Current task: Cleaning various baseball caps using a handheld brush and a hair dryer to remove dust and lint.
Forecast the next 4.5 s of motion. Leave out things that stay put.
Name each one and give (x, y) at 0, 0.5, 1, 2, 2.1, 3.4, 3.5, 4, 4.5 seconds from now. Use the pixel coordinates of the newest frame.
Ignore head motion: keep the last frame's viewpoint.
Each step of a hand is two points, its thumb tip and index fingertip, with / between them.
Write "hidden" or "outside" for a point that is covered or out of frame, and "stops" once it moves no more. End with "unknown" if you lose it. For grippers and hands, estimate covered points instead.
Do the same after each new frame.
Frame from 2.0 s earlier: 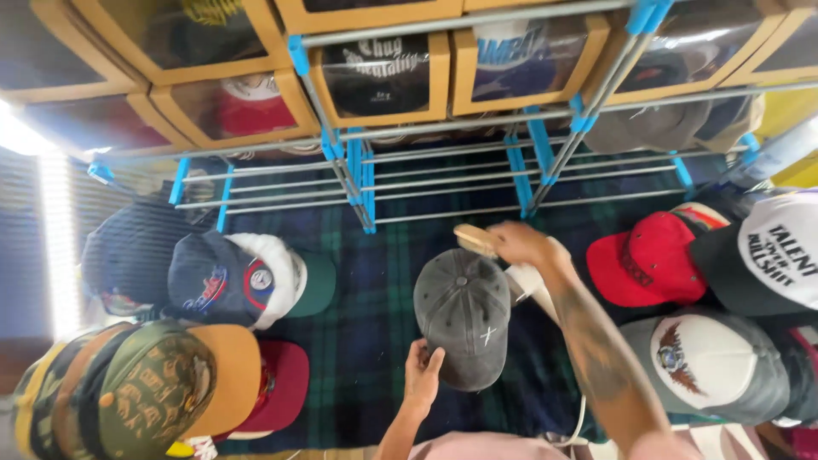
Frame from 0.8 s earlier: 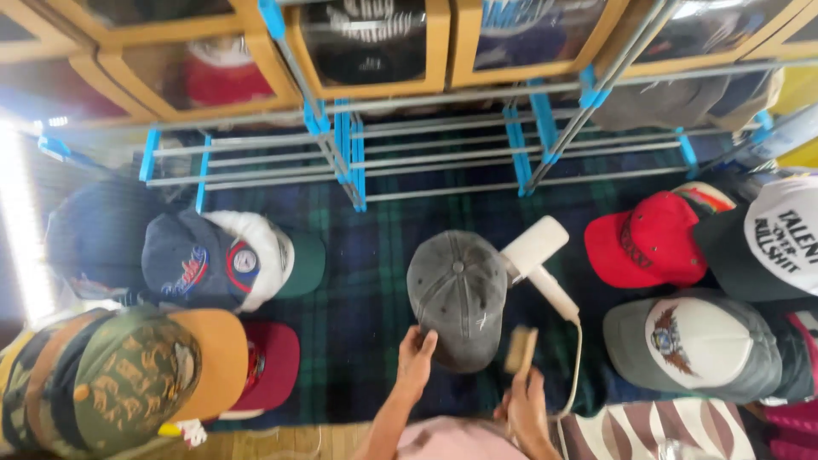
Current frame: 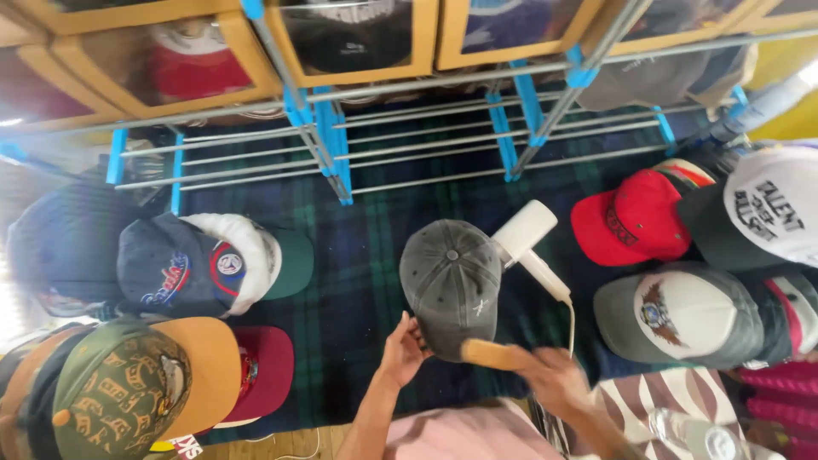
dark gray cap with white cross: (451, 287) (447, 286) (456, 287) (474, 289) (477, 262) (447, 270) (447, 286) (436, 244) (591, 164)
wooden hand brush: (498, 356) (515, 317) (511, 332) stops
left hand: (406, 307)/(422, 319) (419, 310)/(412, 321) (450, 259)/(442, 236) (443, 272)/(475, 243) (471, 299)/(470, 227) (416, 274)/(423, 248) (408, 276)/(420, 254) (344, 258)/(382, 239) (568, 130)/(553, 127)
right hand: (520, 362)/(510, 343) (519, 338)/(531, 315) (482, 316)/(477, 309) (481, 234)/(472, 230) (487, 226)/(477, 225) (496, 254)/(482, 224) (491, 284)/(466, 205) (480, 192)/(479, 177) (637, 158)/(641, 161)

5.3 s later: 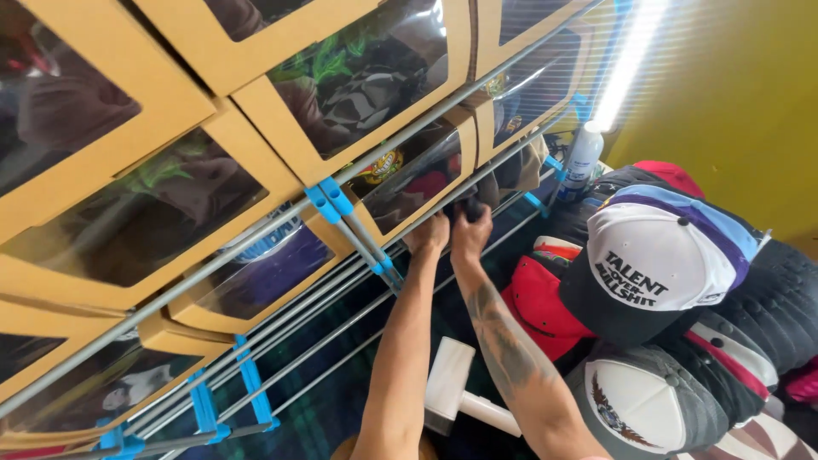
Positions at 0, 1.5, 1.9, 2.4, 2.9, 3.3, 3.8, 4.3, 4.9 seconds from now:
dark gray cap with white cross: (470, 198) hidden hidden hidden hidden (440, 227) stops
left hand: (436, 197)/(419, 197) (418, 375)/(409, 345) outside outside outside outside outside outside/(329, 453) outside
right hand: (456, 204)/(468, 206) (425, 336)/(423, 326) outside outside outside outside outside/(400, 425) (400, 404)/(401, 401) (383, 446)/(371, 431)

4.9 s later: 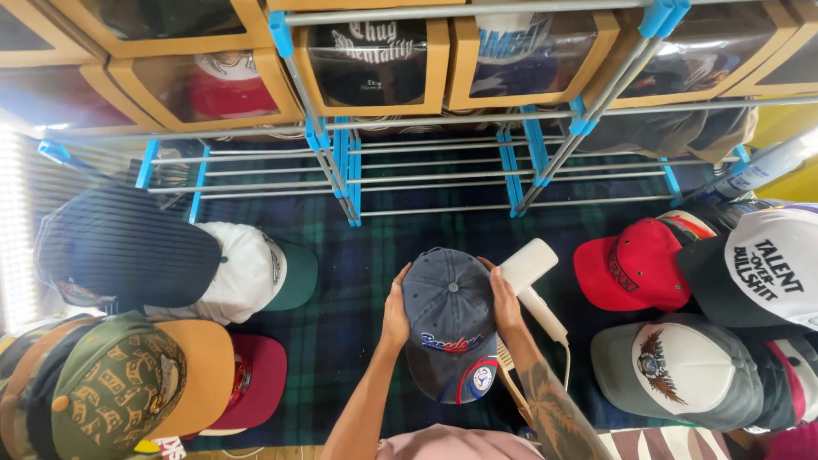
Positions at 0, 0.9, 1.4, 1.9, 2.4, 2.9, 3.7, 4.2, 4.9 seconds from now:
white hair dryer: (528, 276) (528, 276) (528, 276) (520, 274) (570, 327) (557, 378) (511, 313) (505, 275) (486, 322)
left hand: (397, 282)/(414, 262) (424, 298)/(415, 263) (408, 284)/(413, 261) (483, 344)/(477, 307) (425, 256)/(438, 250) (403, 294)/(408, 275) (411, 336)/(413, 331) (413, 336)/(414, 332) (411, 339)/(417, 344)
right hand: (493, 265)/(475, 257) (488, 291)/(487, 263) (486, 255)/(467, 255) (524, 311)/(541, 294) (548, 349)/(561, 359) (538, 399)/(544, 382) (508, 353)/(510, 333) (507, 329)/(507, 325) unknown

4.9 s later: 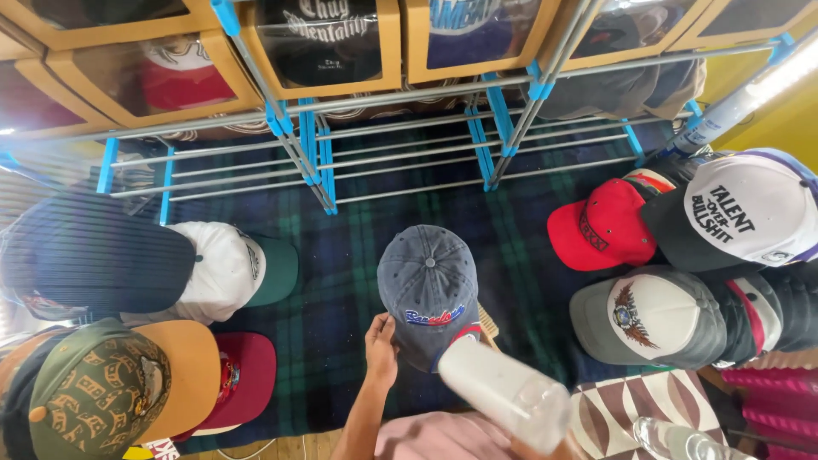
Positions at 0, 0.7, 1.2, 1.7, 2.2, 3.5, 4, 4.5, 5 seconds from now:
wooden hand brush: (488, 330) (488, 330) (488, 330) (488, 330) (488, 330) (442, 310) (466, 263) (459, 220) (492, 322)
white hair dryer: (459, 291) (445, 337) (508, 392) (529, 260) (521, 243) (506, 248) stops
left hand: (392, 318)/(399, 322) (399, 327)/(405, 324) (397, 329)/(400, 344) (398, 329)/(405, 341) (397, 330)/(405, 341) (399, 322)/(404, 332) (389, 292)/(376, 268) (383, 278)/(385, 250) (429, 231)/(428, 224)

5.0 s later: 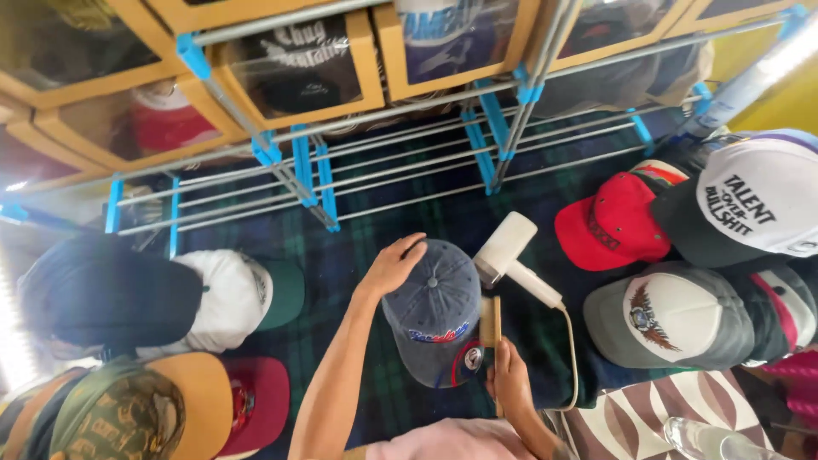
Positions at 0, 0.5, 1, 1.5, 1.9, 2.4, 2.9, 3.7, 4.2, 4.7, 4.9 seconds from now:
wooden hand brush: (492, 335) (492, 273) (435, 223) (350, 309) (386, 234) (474, 282) (422, 224) (396, 358) (475, 336) (471, 361) (412, 354)
left hand: (423, 243)/(424, 235) (490, 337)/(490, 312) (461, 377)/(467, 361) (416, 339)/(413, 338) (415, 337)/(412, 338) (413, 342)/(413, 341) (412, 340)/(412, 339) (380, 342)/(412, 332) (407, 339)/(422, 331) (405, 339)/(404, 344) (403, 338)/(405, 340)
right hand: (503, 339)/(490, 334) (508, 302)/(509, 279) (459, 240)/(457, 215) (377, 283)/(384, 286) (411, 219)/(431, 230) (508, 296)/(502, 284) (452, 222)/(445, 212) (426, 365)/(435, 354) (500, 342)/(515, 340) (486, 360)/(496, 352) (432, 353)/(452, 351)

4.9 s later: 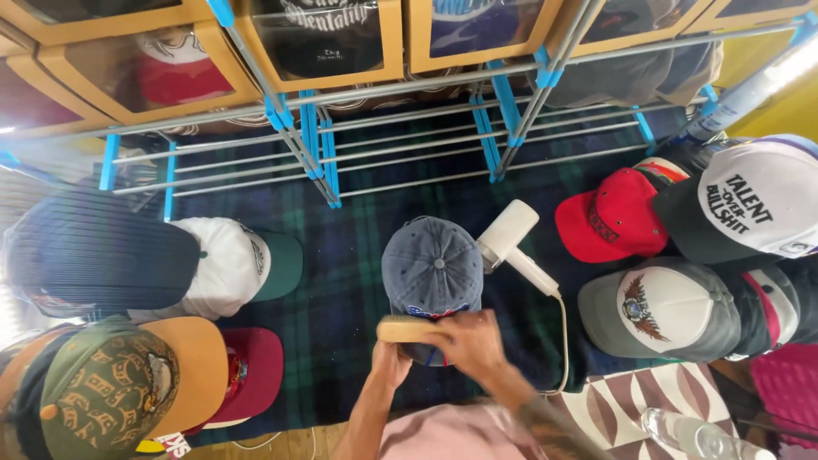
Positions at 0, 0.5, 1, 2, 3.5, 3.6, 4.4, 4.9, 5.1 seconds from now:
wooden hand brush: (414, 331) (468, 315) (520, 314) (447, 355) (509, 301) (527, 285) (421, 204) (427, 217) (452, 201)
left hand: (399, 320)/(401, 322) (398, 319)/(392, 337) (400, 319)/(399, 335) (402, 320)/(401, 332) (391, 314)/(415, 309) (390, 314)/(413, 310) (404, 308)/(373, 287) (449, 317)/(385, 282) (449, 319)/(383, 282)
right hand: (430, 334)/(450, 334) (478, 323)/(487, 318) (519, 321)/(529, 317) (468, 355)/(475, 344) (517, 314)/(523, 324) (536, 297)/(543, 315) (424, 201)/(451, 211) (438, 206)/(454, 214) (459, 204)/(475, 212)

